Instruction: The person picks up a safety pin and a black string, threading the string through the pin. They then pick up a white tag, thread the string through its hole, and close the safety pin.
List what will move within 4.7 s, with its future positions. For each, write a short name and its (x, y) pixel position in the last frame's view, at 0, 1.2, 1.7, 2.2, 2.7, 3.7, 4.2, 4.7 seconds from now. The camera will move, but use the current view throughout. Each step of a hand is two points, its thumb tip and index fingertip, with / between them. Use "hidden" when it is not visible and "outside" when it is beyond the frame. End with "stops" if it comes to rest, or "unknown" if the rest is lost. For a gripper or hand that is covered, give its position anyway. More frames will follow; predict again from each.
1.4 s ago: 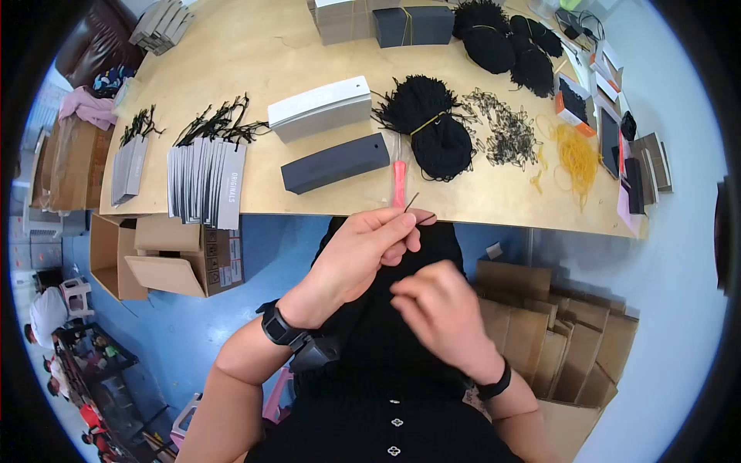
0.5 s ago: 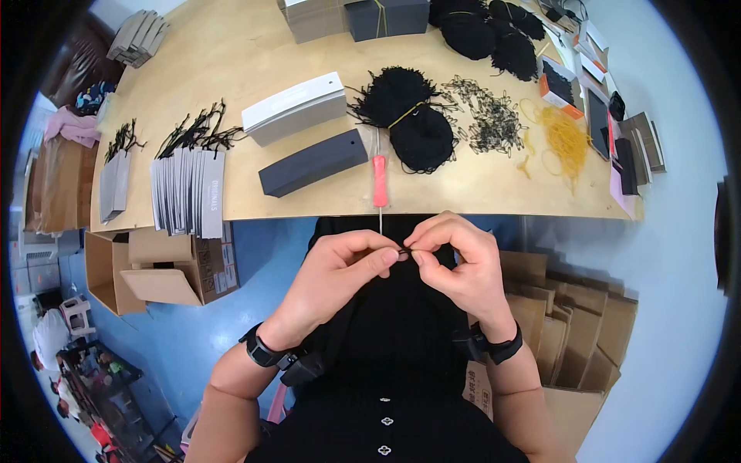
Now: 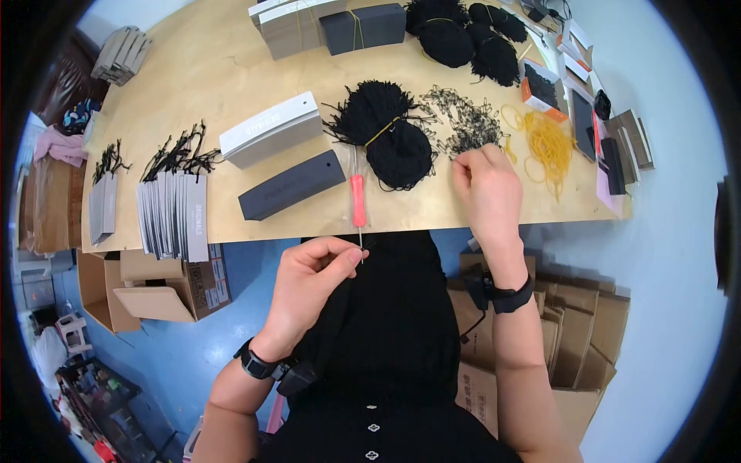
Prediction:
black string: (364, 256) (370, 257) (372, 252) (373, 257) (373, 256) (369, 269) (364, 277) (366, 280)
left hand: (357, 254)/(363, 252) (362, 261)/(368, 254) (361, 256)/(368, 255) (360, 256)/(370, 252) (353, 265)/(363, 263) (357, 273)/(364, 266) (358, 270)/(366, 273) (358, 273)/(368, 278)
right hand: (462, 165)/(461, 161) (385, 250)/(382, 267) (385, 255)/(379, 266) (387, 266)/(384, 243) (394, 255)/(397, 250) (380, 278)/(387, 269) (379, 279)/(371, 264) (379, 280)/(371, 267)

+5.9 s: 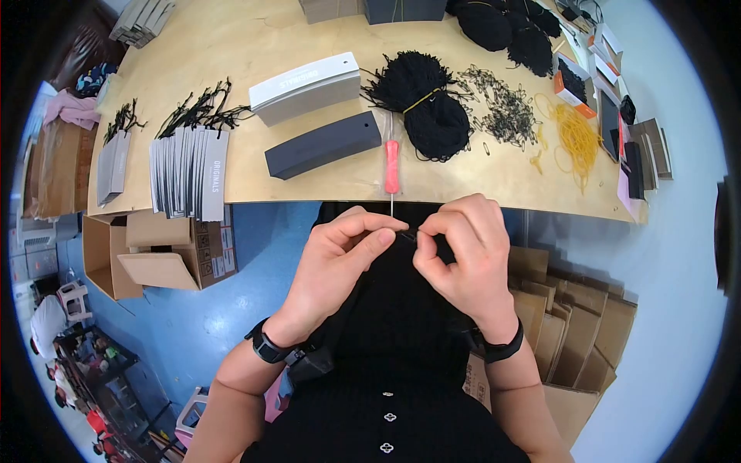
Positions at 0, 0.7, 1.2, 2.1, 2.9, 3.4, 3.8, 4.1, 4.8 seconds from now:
black string: (409, 235) (393, 247) (414, 263) (411, 267) (430, 256) (400, 243) (399, 253) (376, 259) (368, 264)
white tag: (302, 76) (302, 76) (314, 69) (325, 135) (365, 236) (368, 223) (375, 245) (350, 260) (344, 268)
dark gray tag: (321, 138) (321, 138) (321, 138) hidden hidden hidden hidden (376, 247) hidden
left hand: (393, 235)/(402, 232) (384, 247)/(386, 240) (321, 73)/(314, 53) (338, 144)/(332, 119) (372, 249)/(375, 215) (378, 231)/(378, 212) (377, 250)/(384, 236) (359, 269)/(370, 250) (356, 266)/(367, 246)
right hand: (427, 235)/(435, 234) (398, 261)/(395, 214) (418, 261)/(421, 261) (417, 270)/(419, 268) (442, 264)/(443, 263) (410, 257)/(416, 252) (407, 259)/(416, 254) (406, 260)/(408, 241) (407, 271)/(416, 295)

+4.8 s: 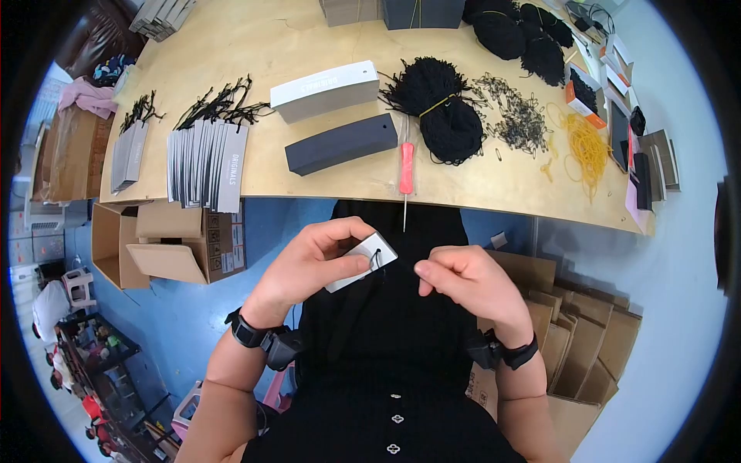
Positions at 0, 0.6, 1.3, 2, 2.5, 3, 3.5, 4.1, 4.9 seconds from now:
black string: (380, 260) (396, 268) (196, 28) hidden hidden hidden hidden hidden hidden
white tag: (357, 263) (353, 277) (185, 74) (212, 134) (229, 167) stops
black string: hidden hidden hidden hidden (427, 178) (421, 163) (436, 201) (441, 225) (434, 215)
left hand: (368, 262)/(379, 243) (365, 266)/(376, 238) (188, 61)/(195, 31) (246, 163)/(239, 127) (414, 211)/(428, 210) (417, 175)/(437, 177) (431, 219)/(442, 224) (434, 238)/(441, 236) (425, 223)/(426, 217)
right hand: (418, 269)/(426, 293) (415, 277)/(418, 275) (448, 242)/(408, 234) (459, 204)/(460, 194) (437, 203)/(444, 194) (404, 281)/(410, 276) (459, 229)/(470, 214) (456, 226)/(457, 217) (452, 215)/(457, 206)

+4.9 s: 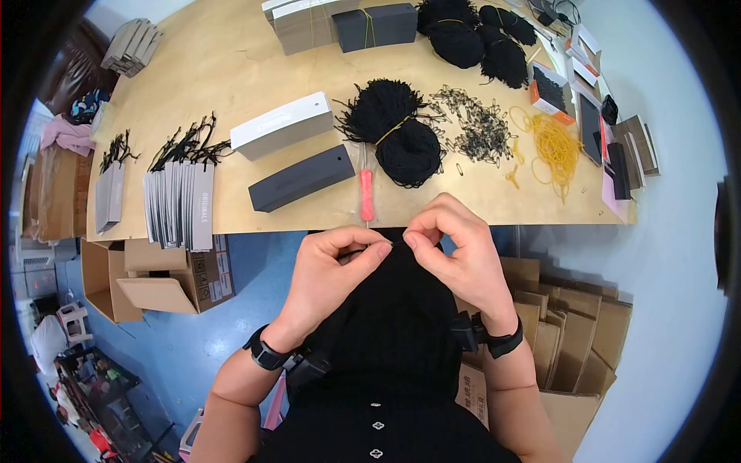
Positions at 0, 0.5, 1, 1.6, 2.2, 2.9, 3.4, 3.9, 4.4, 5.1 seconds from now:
black string: (393, 242) (390, 246) (373, 239) (380, 237) (382, 244) (379, 251) (382, 258) (375, 270) (361, 267) (360, 282)
small safety pin: (459, 169) (459, 169) (459, 169) (398, 239) (387, 253) hidden hidden hidden hidden hidden
left hand: (385, 251)/(386, 244) (382, 249)/(384, 242) (370, 243)/(371, 237) (373, 242)/(374, 238) (373, 251)/(374, 245) (364, 257)/(372, 246) (373, 266)/(377, 253) (367, 268)/(374, 261) (339, 268)/(349, 262) (351, 285)/(353, 273)
right hand: (409, 241)/(414, 231) (407, 253)/(411, 233) (468, 175)/(475, 175) (411, 233)/(399, 249) (389, 253)/(385, 261) (386, 262)/(394, 261) (384, 271)/(396, 249) (388, 270)/(383, 255) (380, 271)/(379, 266) (366, 290)/(371, 282)

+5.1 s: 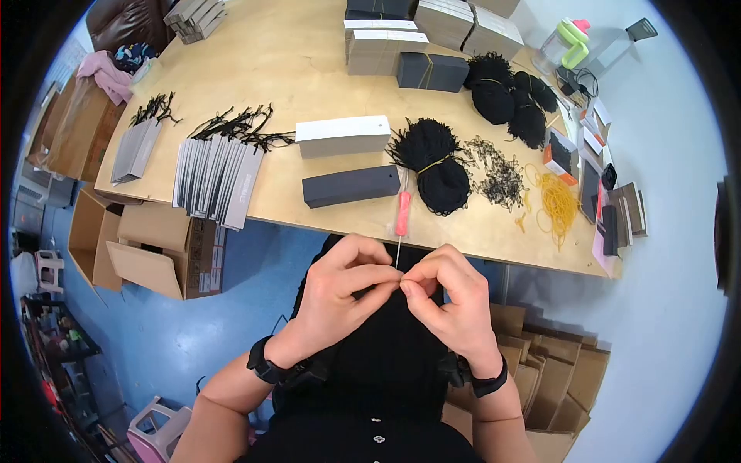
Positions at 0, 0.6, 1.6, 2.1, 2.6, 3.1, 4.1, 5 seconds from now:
black string: (402, 279) (395, 277) (384, 286) (380, 287) (378, 284) (376, 282) (372, 275) (387, 271)
left hand: (391, 281)/(398, 270) (384, 275)/(390, 276) (378, 286)/(384, 279) (376, 292)/(380, 284) (373, 286)/(379, 278) (370, 285)/(376, 277) (368, 278)/(367, 269) (380, 278)/(384, 268)
right hand: (405, 288)/(413, 280) (403, 287)/(406, 274) (395, 292)/(394, 278) (391, 296)/(390, 282) (389, 292)/(385, 275) (388, 290)/(386, 276) (381, 279)/(388, 274) (394, 279)/(403, 270)

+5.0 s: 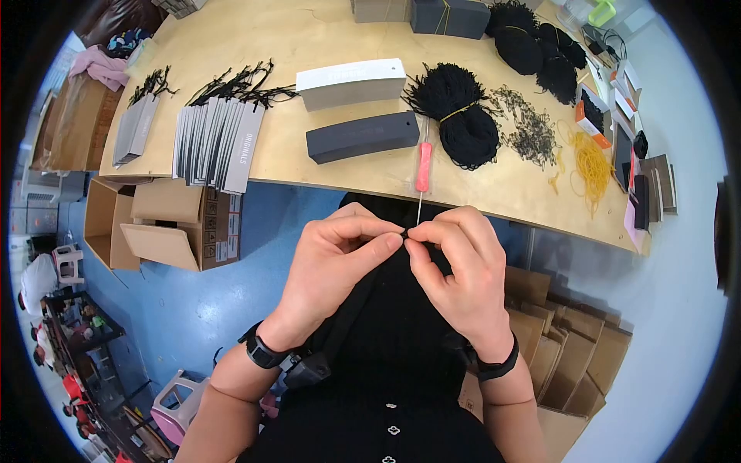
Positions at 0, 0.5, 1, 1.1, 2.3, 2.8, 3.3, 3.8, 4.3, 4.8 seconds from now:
black string: (405, 234) (406, 240) (429, 246) (434, 246) (436, 249) (460, 252) (435, 246) (420, 243) (395, 259) (421, 271)
small safety pin: hidden hidden (432, 255) (453, 259) hidden hidden hidden hidden hidden hidden
white tag: (350, 73) (350, 73) (350, 73) (350, 73) (377, 124) (395, 195) (397, 230) (397, 231) (373, 254) (368, 262)
dark gray tag: (361, 132) (361, 132) (361, 132) (361, 132) hidden (428, 192) hidden hidden hidden hidden
left hand: (397, 242)/(402, 230) (399, 248)/(403, 236) (394, 244)/(399, 241) (383, 243)/(389, 239) (385, 133)/(382, 111) (393, 209)/(399, 174) (397, 245)/(405, 211) (404, 241)/(412, 226) (385, 266)/(393, 252) (387, 263)/(394, 251)
right hand: (413, 244)/(423, 233) (415, 243)/(425, 237) (457, 252)/(467, 245) (478, 253)/(487, 248) (440, 255)/(443, 256) (468, 256)/(468, 255) (443, 260)/(445, 259) (426, 253)/(432, 252) (434, 248)/(433, 220) (475, 254)/(464, 293)

